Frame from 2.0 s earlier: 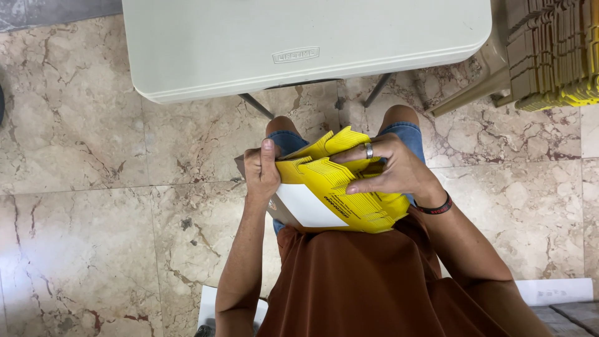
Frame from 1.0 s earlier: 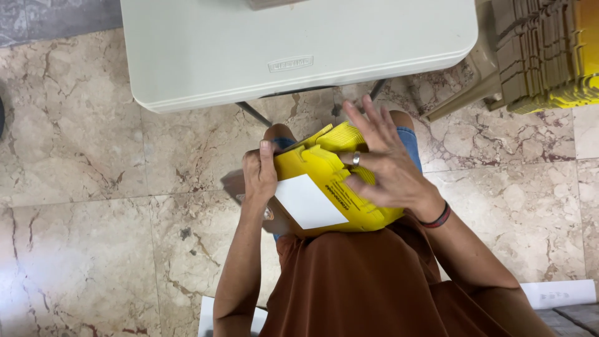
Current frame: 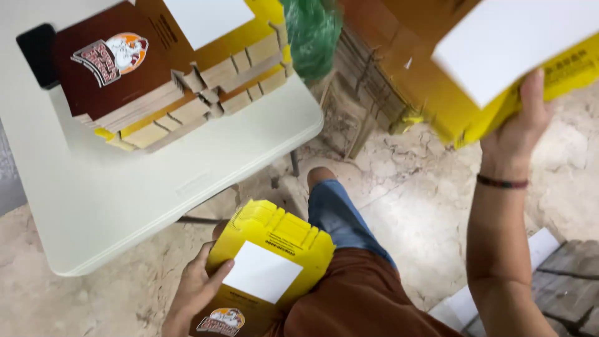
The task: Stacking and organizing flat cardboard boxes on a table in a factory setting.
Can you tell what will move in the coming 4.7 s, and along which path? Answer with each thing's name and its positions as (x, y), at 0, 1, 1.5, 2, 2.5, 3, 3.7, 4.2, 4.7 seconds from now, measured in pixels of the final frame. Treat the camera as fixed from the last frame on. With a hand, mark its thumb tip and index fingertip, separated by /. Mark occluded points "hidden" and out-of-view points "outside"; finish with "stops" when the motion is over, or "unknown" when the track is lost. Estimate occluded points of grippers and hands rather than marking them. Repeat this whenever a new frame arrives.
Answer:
bundle of flat yellow-brown boxes: (255, 286) (139, 162) (161, 114) (167, 115) (160, 98) (154, 28) (154, 30) (151, 27) (154, 31)
thin bundle of flat yellow-brown boxes: (468, 51) (404, 46) stops
left hand: (234, 262)/(226, 245) (129, 128)/(130, 81) (33, 167)/outside (89, 179)/(40, 165) (91, 186)/(56, 173) (45, 88)/(20, 69) (107, 126)/(90, 121) (108, 122)/(75, 130) (110, 125)/(84, 126)
right hand: (533, 77)/(533, 52) (291, 112)/(294, 23) (261, 77)/(258, 57) (267, 86)/(269, 45) (282, 66)/(269, 42) outside (275, 32)/(297, 36) (276, 32)/(302, 32) (278, 28)/(300, 30)

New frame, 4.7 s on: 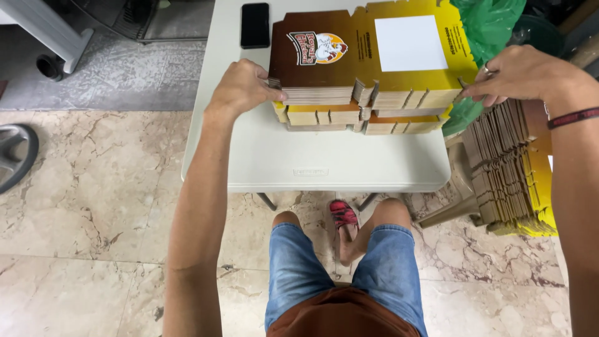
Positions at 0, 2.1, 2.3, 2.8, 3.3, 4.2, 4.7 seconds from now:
thick bundle of flat yellow-brown boxes: hidden hidden (547, 158) (555, 164) (564, 168) (533, 213) (537, 241)
left hand: (288, 100)/(269, 91) (282, 165)/(280, 161) (270, 164)/(269, 167) (278, 164)/(280, 163) (275, 157)/(283, 160) (480, 227)/(464, 226) (490, 249)/(466, 236)
right hand: (463, 92)/(481, 102) (549, 161)/(574, 154) (597, 200)/outside outside outside (529, 271)/(521, 285) outside/(573, 265)

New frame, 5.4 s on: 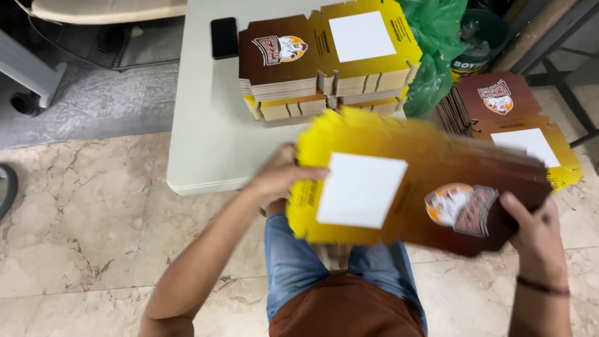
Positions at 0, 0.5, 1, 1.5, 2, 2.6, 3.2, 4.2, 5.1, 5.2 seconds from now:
thick bundle of flat yellow-brown boxes: (412, 185) (303, 116) (305, 117) (309, 113) (312, 143) (310, 244) (300, 248) (311, 268) stops
left hand: (327, 175)/(327, 161) (234, 126)/(214, 94) (236, 125)/(192, 85) (241, 129)/(226, 112) (234, 170)/(221, 161) (262, 249)/(258, 251) (247, 252)/(252, 254) (255, 279)/(254, 260) (287, 210)/(293, 232) (285, 214)/(289, 235)
right hand: (504, 196)/(504, 179) (387, 108)/(411, 73) (401, 105)/(418, 62) (390, 99)/(405, 67) (395, 131)/(419, 121) (341, 211)/(361, 191) (311, 204)/(331, 202) (319, 228)/(343, 221) (295, 235)/(321, 228) (297, 239)/(318, 227)

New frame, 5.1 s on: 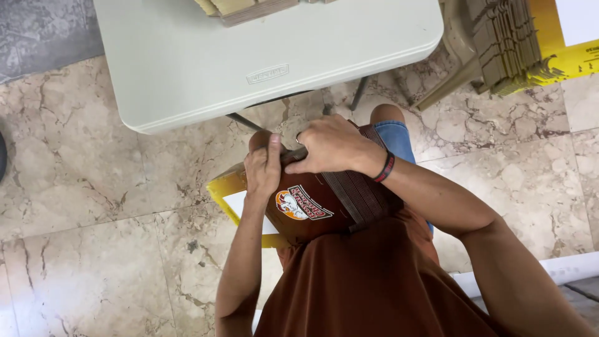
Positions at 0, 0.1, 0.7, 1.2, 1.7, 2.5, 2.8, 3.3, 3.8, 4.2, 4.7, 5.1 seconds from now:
left hand: (274, 138)/(286, 160) (273, 143)/(282, 164) (246, 160)/(261, 184) (243, 165)/(258, 191) (245, 166)/(259, 189) (248, 168)/(261, 189) (247, 168)/(260, 190) (246, 168)/(260, 189) (247, 166)/(263, 188) stops
right hand: (286, 171)/(316, 156) (287, 176)/(312, 156) (358, 201)/(343, 187) (359, 185)/(347, 176) (356, 194)/(335, 164) (353, 184)/(332, 167) (352, 199)/(334, 171) (348, 177)/(332, 145) (348, 205)/(326, 164) (348, 196)/(328, 162) (346, 171)/(325, 161) (337, 203)/(322, 161)

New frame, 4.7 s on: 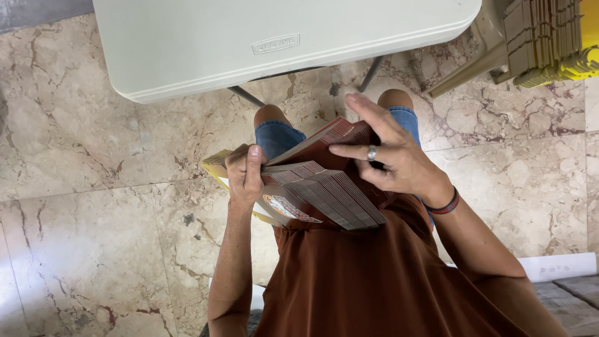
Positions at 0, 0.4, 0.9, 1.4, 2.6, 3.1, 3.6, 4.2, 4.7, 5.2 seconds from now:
right hand: (357, 160)/(336, 148) (345, 193)/(332, 147) (350, 182)/(334, 147) (349, 170)/(330, 152) (341, 173)/(323, 154) (336, 185)/(324, 152) (339, 157)/(318, 154) (331, 189)/(324, 157) (330, 174)/(330, 154) (324, 193)/(314, 158)

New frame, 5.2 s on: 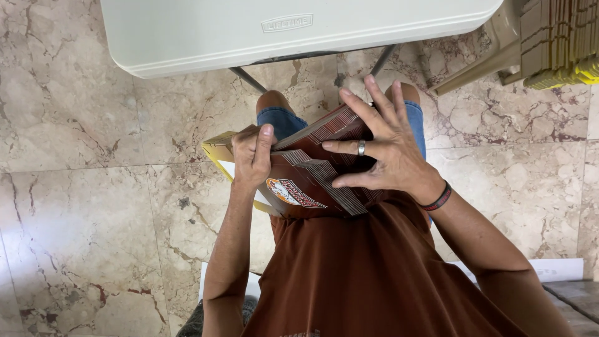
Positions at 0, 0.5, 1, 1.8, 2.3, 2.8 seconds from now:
right hand: (330, 182)/(322, 145) (331, 174)/(324, 145) (332, 162)/(318, 150) (327, 177)/(320, 151) (326, 170)/(330, 151) (322, 187)/(315, 152)

